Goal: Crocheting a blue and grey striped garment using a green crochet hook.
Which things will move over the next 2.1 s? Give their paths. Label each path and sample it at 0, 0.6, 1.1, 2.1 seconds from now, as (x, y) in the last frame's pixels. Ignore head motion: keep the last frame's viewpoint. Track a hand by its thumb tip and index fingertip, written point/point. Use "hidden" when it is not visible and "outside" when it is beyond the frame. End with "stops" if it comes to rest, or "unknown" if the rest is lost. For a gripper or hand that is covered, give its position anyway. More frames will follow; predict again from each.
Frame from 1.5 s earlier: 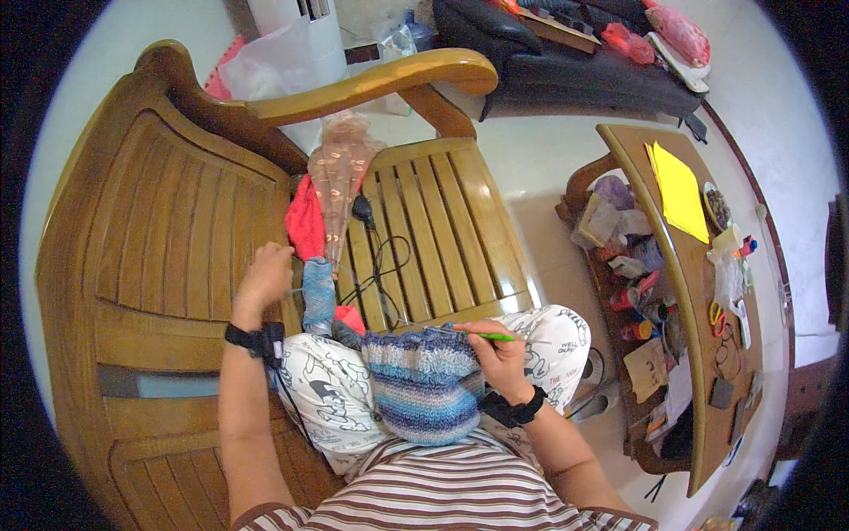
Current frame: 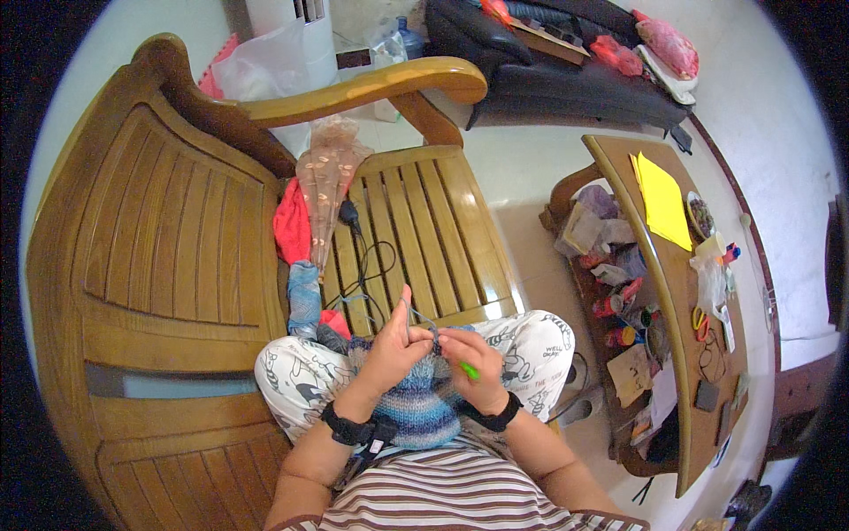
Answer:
green crochet hook: (464, 366) (482, 362) (495, 366) (459, 321)
left hand: (430, 346)/(407, 291) (443, 353)/(421, 297) (424, 367)/(424, 313) (417, 358)/(410, 301)
right hand: (445, 353)/(443, 338) (456, 355)/(453, 341) (477, 369)/(469, 362) (453, 323)/(443, 319)

